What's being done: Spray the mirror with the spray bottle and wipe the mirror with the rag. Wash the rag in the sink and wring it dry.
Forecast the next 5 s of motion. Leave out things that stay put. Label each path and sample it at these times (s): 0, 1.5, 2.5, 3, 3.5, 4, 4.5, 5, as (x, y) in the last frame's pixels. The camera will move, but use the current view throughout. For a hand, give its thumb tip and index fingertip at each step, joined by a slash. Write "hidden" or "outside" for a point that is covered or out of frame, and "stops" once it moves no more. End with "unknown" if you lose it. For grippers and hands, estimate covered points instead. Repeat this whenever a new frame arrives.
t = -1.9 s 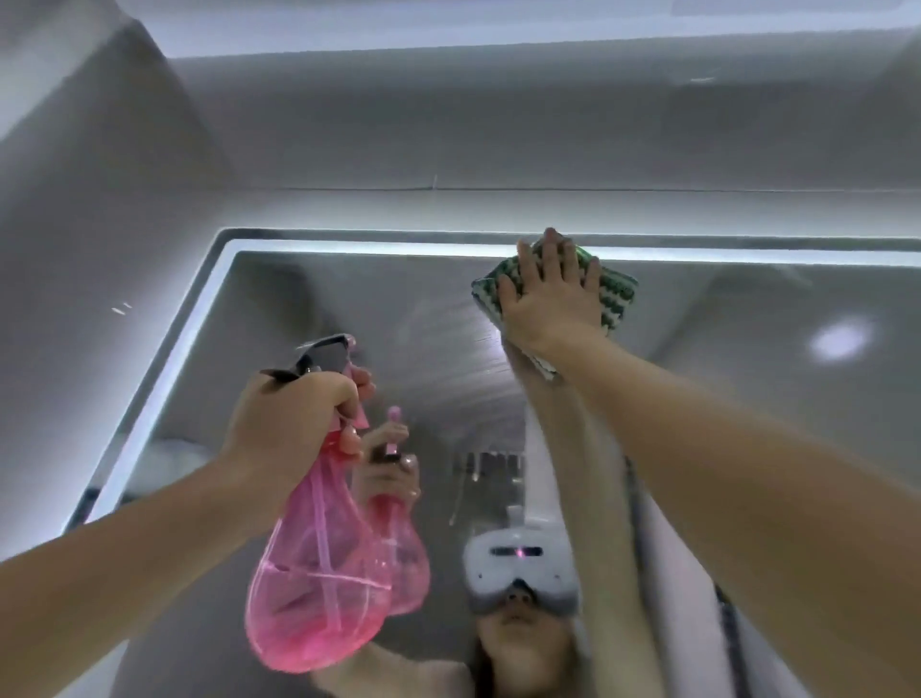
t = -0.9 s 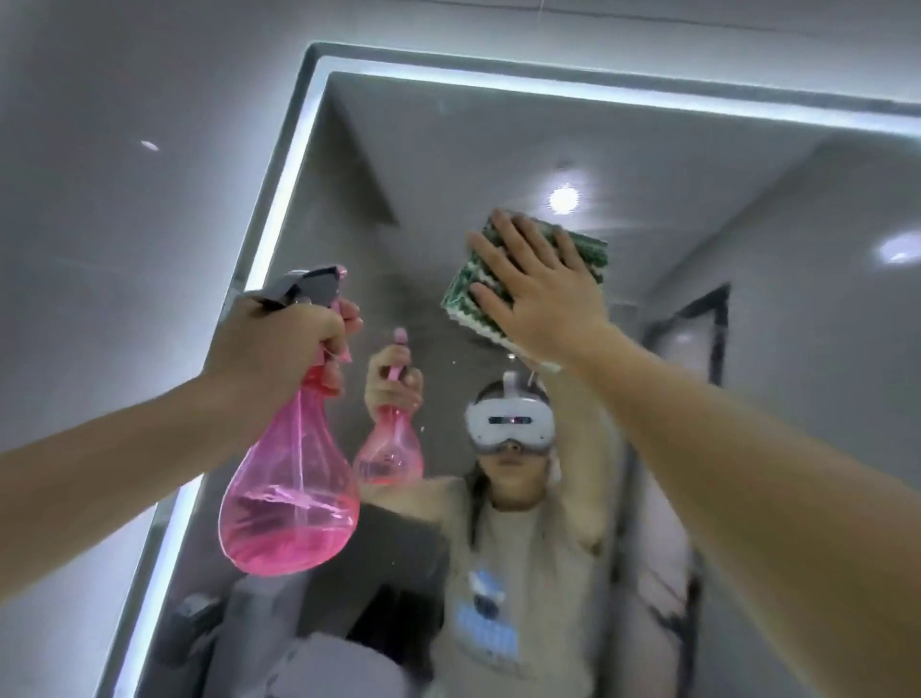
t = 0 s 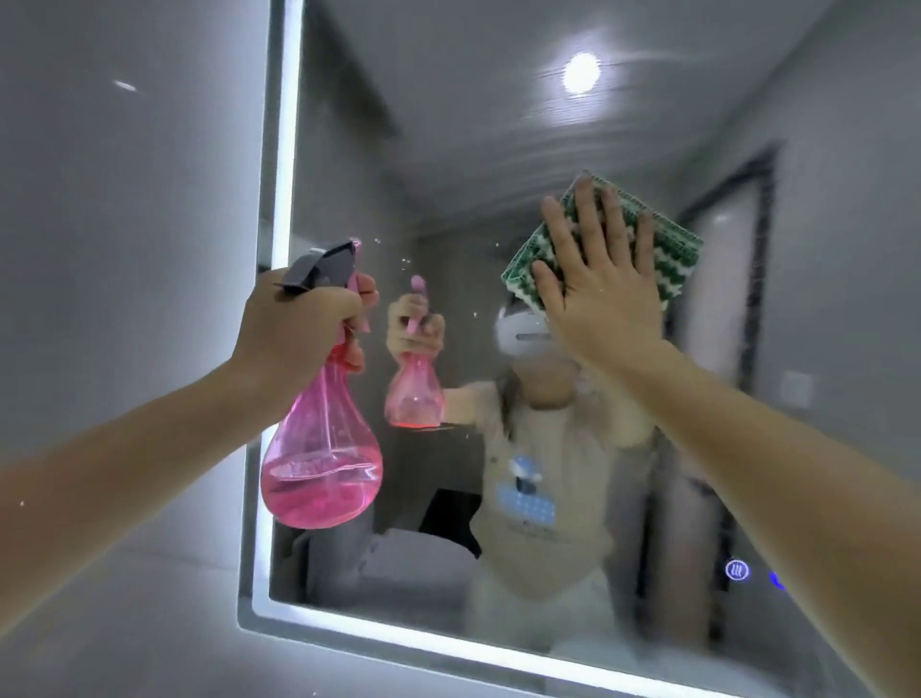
pink spray bottle: (324, 425) outside outside outside hidden outside outside outside
green and white zigzag rag: (603, 259) (426, 546) outside outside outside outside hidden hidden
left hand: (355, 321)/(376, 283) outside/(291, 675) outside outside outside outside unknown
right hand: (537, 260)/(554, 196) (355, 611)/(381, 508) outside outside outside unknown

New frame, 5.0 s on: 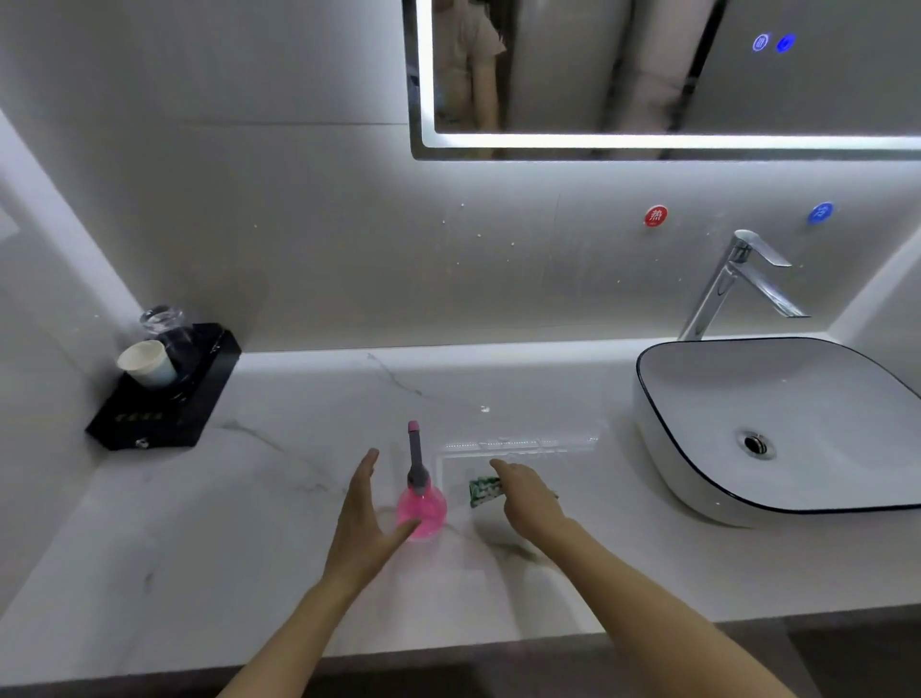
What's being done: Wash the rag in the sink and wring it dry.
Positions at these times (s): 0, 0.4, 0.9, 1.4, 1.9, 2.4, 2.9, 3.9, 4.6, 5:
green and white zigzag rag: (498, 491) (527, 511) (738, 530) (801, 438) (784, 420) (813, 406) (844, 423) (825, 429) (830, 422) (840, 426)
left hand: (430, 516)/(378, 446) (534, 543)/(511, 466) (717, 541)/(711, 498) (771, 424)/(784, 413) (789, 444)/(759, 414) (854, 408)/(799, 389) (857, 433)/(835, 411) (806, 427)/(791, 416) (813, 429)/(794, 414) (813, 408)/(807, 418)
right hand: (523, 491)/(497, 465) (546, 509)/(531, 482) (742, 538)/(718, 511) (831, 446)/(809, 412) (792, 421)/(787, 399) (810, 413)/(799, 392) (854, 424)/(835, 414) (858, 423)/(837, 402) (866, 421)/(860, 403) (870, 430)/(861, 410)

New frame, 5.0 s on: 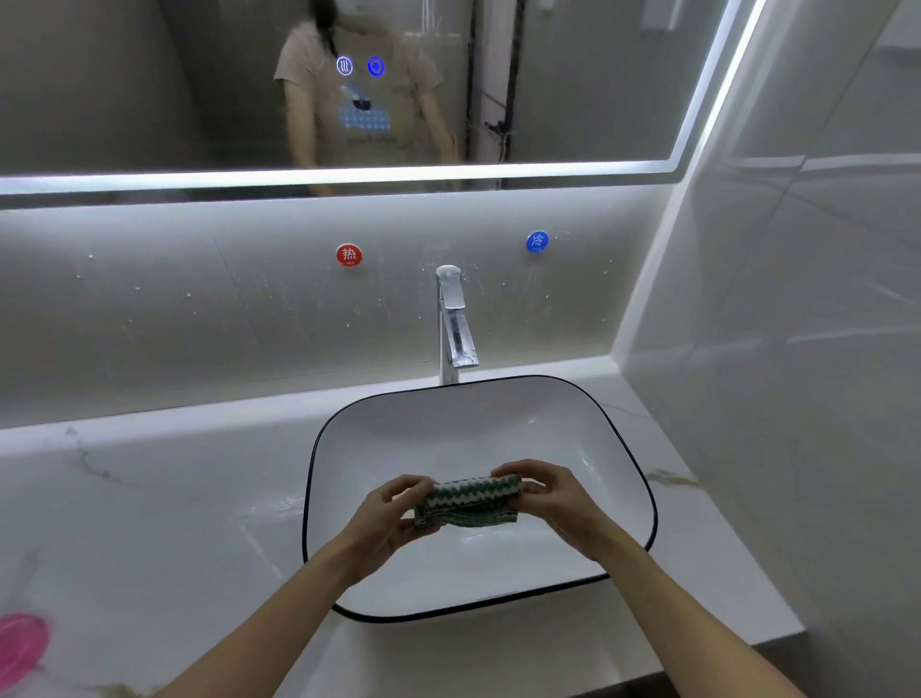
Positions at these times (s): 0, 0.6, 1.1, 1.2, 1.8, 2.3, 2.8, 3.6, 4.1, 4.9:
green and white zigzag rag: (468, 501) (464, 503) (452, 457) (450, 456) (440, 492) (457, 472) (453, 482) (442, 478) (470, 469) (453, 453)
left hand: (432, 483)/(441, 492) (438, 520)/(443, 476) (455, 490)/(444, 458) (448, 486)/(437, 461) (473, 500)/(474, 493) (461, 481)/(455, 488) (419, 514)/(433, 492) (475, 476)/(469, 484) (495, 505)/(479, 500) (423, 464)/(434, 450)
right hand: (504, 501)/(493, 478) (491, 495)/(484, 485) (459, 450)/(451, 435) (457, 447)/(449, 434) (461, 457)/(442, 435) (489, 513)/(480, 488) (459, 495)/(456, 496) (482, 509)/(449, 433) (484, 441)/(483, 443) (459, 463)/(458, 464)

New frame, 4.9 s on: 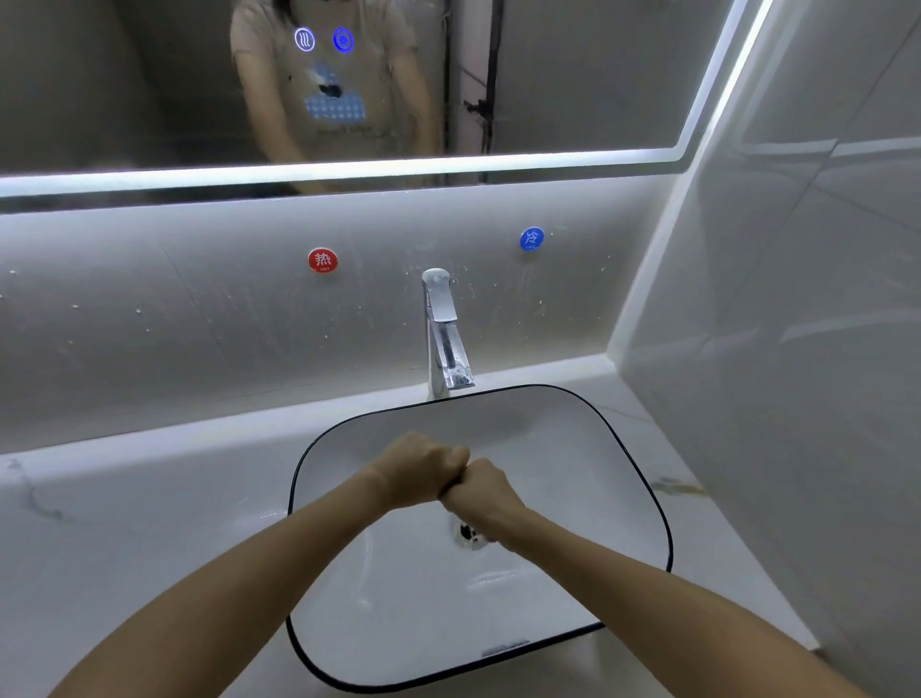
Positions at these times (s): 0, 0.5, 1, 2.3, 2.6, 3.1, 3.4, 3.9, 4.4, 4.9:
green and white zigzag rag: (449, 486) (442, 484) (438, 490) outside outside outside outside outside outside (4, 653)
left hand: (416, 499)/(428, 485) (423, 468)/(425, 474) (419, 501)/(431, 486) outside outside outside outside outside outside outside
right hand: (457, 498)/(456, 502) (439, 506)/(441, 505) (459, 539)/(450, 511) outside outside outside outside (31, 651)/(22, 608) (9, 681)/(14, 632) (20, 659)/outside

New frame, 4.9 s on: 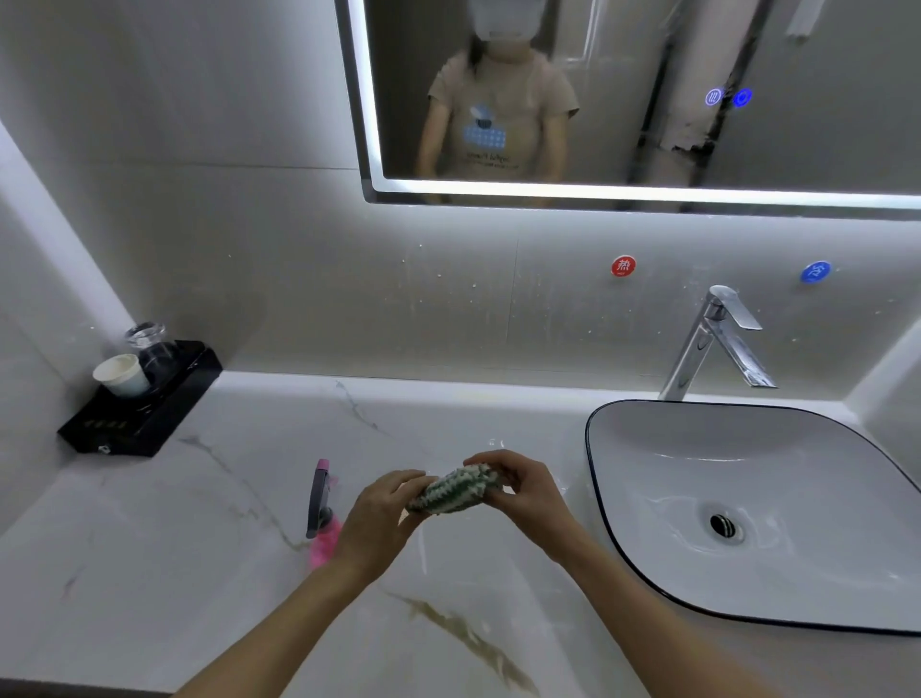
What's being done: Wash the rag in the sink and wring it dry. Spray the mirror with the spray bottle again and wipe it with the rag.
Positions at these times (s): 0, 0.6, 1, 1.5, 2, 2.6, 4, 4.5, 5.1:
green and white zigzag rag: (455, 489) (476, 497) (473, 513) (476, 514) (477, 517) (473, 515) (480, 520) (476, 535) (477, 577)
left hand: (430, 515)/(433, 479) (470, 502)/(465, 469) (450, 505)/(453, 480) (465, 503)/(454, 487) (465, 521)/(456, 486) (440, 511)/(440, 492) (450, 531)/(456, 512) (440, 557)/(434, 528) (422, 603)/(420, 571)
right hand: (478, 493)/(466, 469) (479, 493)/(477, 471) (488, 497)/(479, 487) (482, 496)/(474, 488) (489, 499)/(479, 492) (501, 490)/(496, 480) (509, 523)/(512, 484) (514, 538)/(511, 498) (496, 575)/(491, 529)

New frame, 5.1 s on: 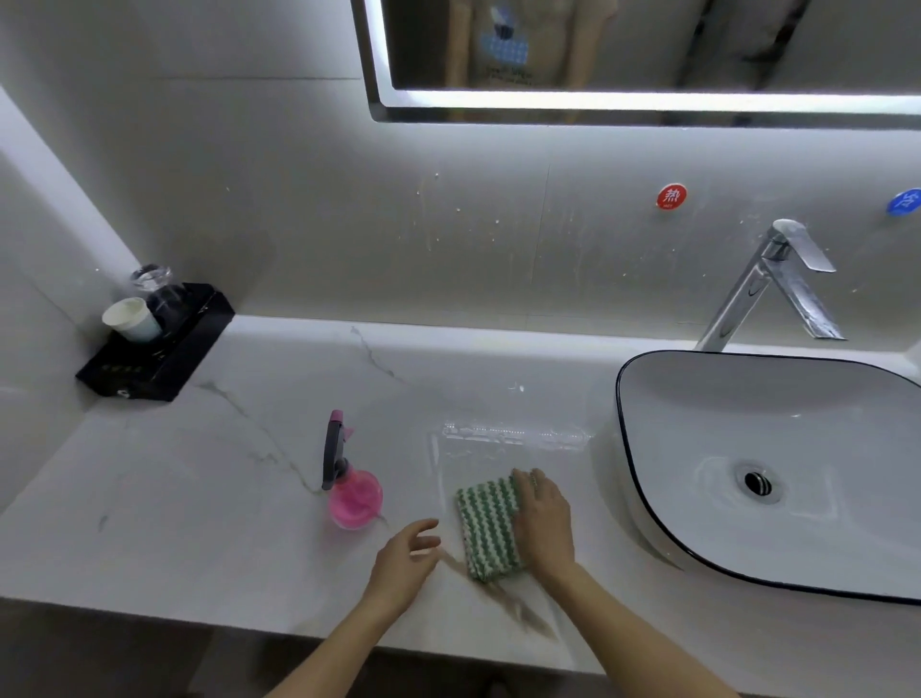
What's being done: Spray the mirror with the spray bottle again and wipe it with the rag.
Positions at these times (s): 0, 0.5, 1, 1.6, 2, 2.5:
pink spray bottle: (350, 484) (350, 484) (350, 484) (350, 484) (352, 486) (374, 389)
green and white zigzag rag: (497, 527) (500, 521) (512, 523) (480, 425) (479, 408) (487, 326)
left hand: (440, 552)/(439, 521) (400, 555)/(407, 525) (358, 566)/(368, 536) (376, 497)/(316, 429) (375, 470)/(349, 407) (383, 366)/(371, 307)
right hand: (515, 526)/(511, 481) (463, 537)/(482, 515) (481, 524)/(479, 514) (457, 416)/(461, 408) (454, 402)/(459, 393) (460, 317)/(467, 306)

